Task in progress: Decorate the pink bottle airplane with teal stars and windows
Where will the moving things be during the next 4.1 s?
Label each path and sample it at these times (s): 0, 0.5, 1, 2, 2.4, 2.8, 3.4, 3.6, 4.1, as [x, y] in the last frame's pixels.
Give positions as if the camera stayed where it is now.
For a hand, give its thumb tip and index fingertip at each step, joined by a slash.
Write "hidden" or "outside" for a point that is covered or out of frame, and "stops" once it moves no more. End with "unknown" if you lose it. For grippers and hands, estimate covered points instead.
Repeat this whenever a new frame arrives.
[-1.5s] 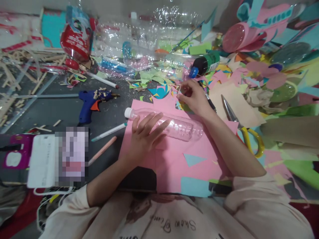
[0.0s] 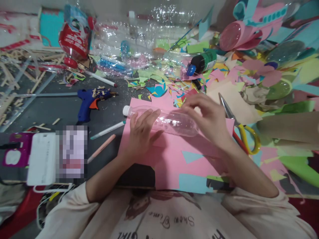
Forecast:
clear plastic bottle with white cap: [162, 121] [163, 122] [163, 121] [180, 116] [175, 116] [165, 119] [162, 122] [162, 121] [165, 118]
pink paper strip: [197, 141] [197, 141] [197, 141] [192, 134] [182, 132] [196, 130] [189, 133] [188, 132] [189, 130]
left hand: [164, 130]/[161, 111] [164, 130]/[162, 111] [163, 131]/[163, 113] [159, 128]/[152, 111] [149, 118]/[139, 102] [148, 120]/[148, 104] [167, 144]/[165, 118] [166, 141]/[165, 116] [167, 138]/[165, 111]
right hand: [180, 106]/[178, 111] [175, 94]/[177, 95] [173, 112]/[171, 107] [184, 128]/[183, 114] [177, 125]/[180, 110] [168, 132]/[172, 112] [195, 122]/[194, 111] [199, 122]/[197, 117] [201, 114]/[197, 106]

